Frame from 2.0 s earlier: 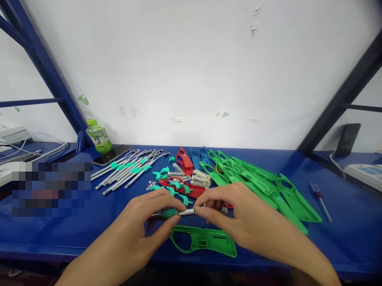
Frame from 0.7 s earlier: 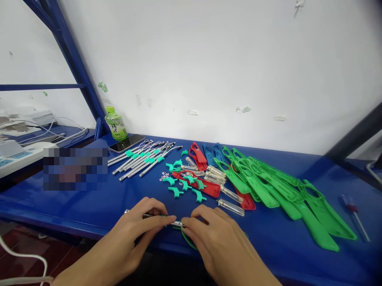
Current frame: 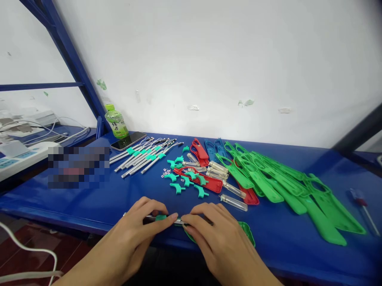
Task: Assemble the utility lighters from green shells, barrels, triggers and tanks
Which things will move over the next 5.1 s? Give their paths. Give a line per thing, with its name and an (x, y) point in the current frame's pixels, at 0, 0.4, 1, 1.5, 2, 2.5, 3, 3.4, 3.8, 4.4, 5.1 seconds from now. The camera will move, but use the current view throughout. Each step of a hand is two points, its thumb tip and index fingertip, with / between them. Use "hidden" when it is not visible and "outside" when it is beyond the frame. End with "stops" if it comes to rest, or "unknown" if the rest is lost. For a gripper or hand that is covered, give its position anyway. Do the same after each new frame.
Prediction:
metal barrel with teal collar: (161, 218) (161, 218) (161, 218) (162, 218) (167, 214) (155, 210) stops
green lighter shell half: (190, 234) (190, 234) (190, 234) (190, 234) (214, 231) (214, 231) (215, 232) (214, 232) (214, 231) (216, 232) (219, 232)
teal plastic trigger: (187, 181) (187, 181) (187, 181) (187, 181) (187, 181) (187, 181) (186, 181) (186, 178) (196, 212) (201, 227) (208, 229)
left hand: (147, 222)/(182, 217) (145, 223)/(182, 214) (141, 227)/(178, 216) (147, 229)/(182, 216) (157, 222)/(184, 213) (185, 179)/(191, 180) (187, 183)/(186, 178) (189, 180)/(186, 176) (193, 217)/(198, 209) (188, 221)/(197, 231) (190, 219)/(204, 230)
right hand: (191, 221)/(182, 225) (195, 223)/(181, 225) (194, 223)/(179, 220) (192, 221)/(181, 221) (224, 234)/(222, 236) (224, 234)/(218, 237) (225, 233)/(217, 236) (224, 234)/(218, 235) (224, 232)/(219, 234) (225, 232)/(221, 236) (224, 234)/(221, 239)

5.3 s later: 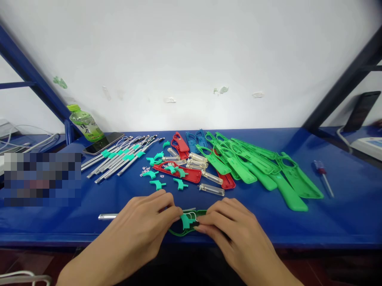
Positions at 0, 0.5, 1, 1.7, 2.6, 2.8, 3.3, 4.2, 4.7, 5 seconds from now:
green lighter shell half: (195, 222) (195, 222) (194, 221) (198, 222) (201, 217) stops
left hand: (165, 214)/(181, 223) (158, 214)/(188, 218) (165, 218)/(184, 225) (183, 222)/(182, 225) (177, 221)/(183, 211) (177, 220)/(185, 213) (177, 220)/(186, 214) (160, 185)/(166, 185) (154, 172)/(158, 174) (153, 175)/(162, 178)
right hand: (198, 224)/(197, 229) (199, 222)/(197, 227) (199, 222)/(195, 225) (198, 230)/(194, 221) (200, 223)/(197, 208) (201, 222)/(195, 206) (201, 221)/(191, 212) (208, 197)/(200, 191) (207, 188)/(203, 188) (210, 186)/(205, 189)

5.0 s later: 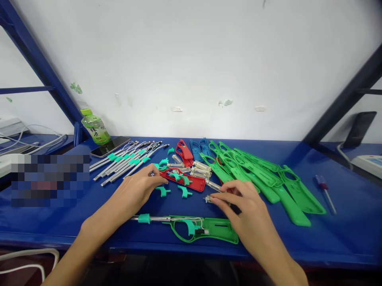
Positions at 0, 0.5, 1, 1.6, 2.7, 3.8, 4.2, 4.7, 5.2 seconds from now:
clear fuel tank: (217, 201) (218, 198) (219, 197) (217, 195) (216, 196) (217, 196) (217, 196) (186, 188) (173, 189)
teal plastic trigger: (163, 191) (163, 191) (163, 191) (163, 191) (163, 191) (150, 206) stops
small metal valve lever: hidden hidden hidden hidden hidden hidden (169, 180) (168, 179) (160, 180)
left hand: (158, 180)/(166, 184) (161, 182)/(164, 188) (159, 181)/(158, 190) (162, 177)/(161, 182) (164, 185)/(166, 190) (160, 183)/(159, 191) (169, 181)/(171, 182) (171, 179)/(167, 183) (159, 175)/(162, 185)
right hand: (214, 195)/(209, 198) (215, 194)/(211, 196) (218, 194)/(213, 194) (217, 196)/(213, 193) (216, 198)/(211, 195) (215, 198)/(211, 195) (217, 197)/(212, 192) (189, 188)/(180, 192) (173, 189)/(162, 188)

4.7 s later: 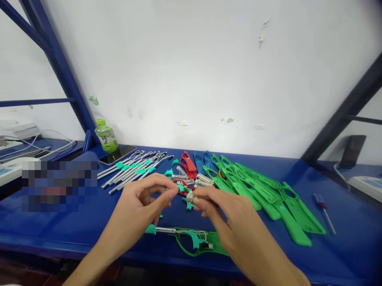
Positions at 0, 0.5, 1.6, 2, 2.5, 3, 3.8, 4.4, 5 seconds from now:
clear fuel tank: (196, 199) (186, 200) (184, 205) (184, 207) (184, 210) (184, 212) (221, 176) (223, 239) (222, 233)
small metal valve lever: (179, 190) (173, 191) (173, 205) (174, 207) (174, 212) (175, 214) (216, 174) (215, 241) (214, 234)
left hand: (182, 190)/(177, 194) (174, 187)/(173, 196) (177, 199)/(165, 207) (173, 196)/(153, 217) (170, 202)/(143, 227) (168, 204)/(140, 226) (187, 208)/(192, 213) (192, 230)/(200, 241) (197, 226)/(202, 235)
right hand: (198, 200)/(190, 203) (185, 200)/(176, 199) (190, 198)/(172, 198) (192, 199)/(174, 198) (197, 198)/(174, 206) (196, 200)/(175, 210) (222, 181)/(215, 187) (214, 230)/(203, 235) (214, 224)/(206, 224)

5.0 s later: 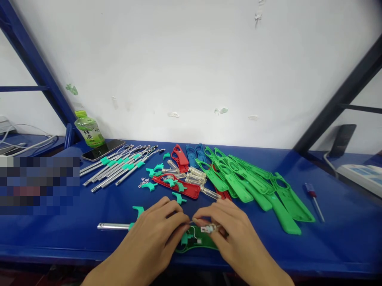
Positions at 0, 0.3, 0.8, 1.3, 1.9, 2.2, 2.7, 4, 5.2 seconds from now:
clear fuel tank: (211, 229) (213, 216) (210, 216) (208, 217) (207, 221) (207, 220) (206, 218) (205, 218) (210, 229)
small metal valve lever: (203, 230) (204, 215) (200, 218) (197, 219) (196, 222) (195, 220) (194, 219) (195, 219) (200, 229)
left hand: (185, 223)/(190, 231) (187, 219)/(196, 219) (186, 217)/(196, 219) (187, 219)/(196, 222) (188, 221)/(196, 223) (188, 219)/(197, 222) (188, 217)/(194, 221) (187, 219)/(194, 223) (195, 237)/(197, 232)
right hand: (203, 220)/(194, 220) (207, 217)/(208, 214) (205, 217)/(198, 218) (203, 219)/(196, 219) (200, 225)/(196, 223) (200, 224)/(197, 216) (205, 219)/(199, 215) (206, 219)/(197, 214) (212, 229)/(204, 228)

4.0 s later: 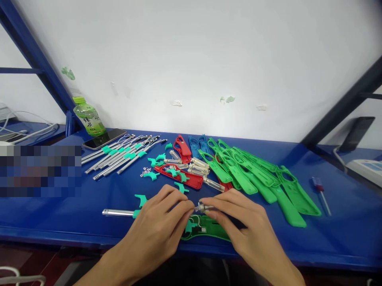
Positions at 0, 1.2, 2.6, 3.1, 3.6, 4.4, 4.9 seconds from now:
clear fuel tank: (208, 207) (212, 218) (216, 215) stops
small metal valve lever: (197, 208) (202, 217) stops
left hand: (189, 207)/(196, 212) (197, 225)/(199, 220) (199, 222)/(203, 216) (191, 215)/(200, 212) (166, 193)/(180, 195) (169, 193)/(181, 196) (167, 195)/(179, 197)
right hand: (209, 208)/(200, 203) (214, 217)/(206, 217) (230, 211)/(217, 202) (271, 193)/(264, 191) (354, 196)/(337, 193) (307, 195)/(301, 192) (316, 199)/(310, 200)

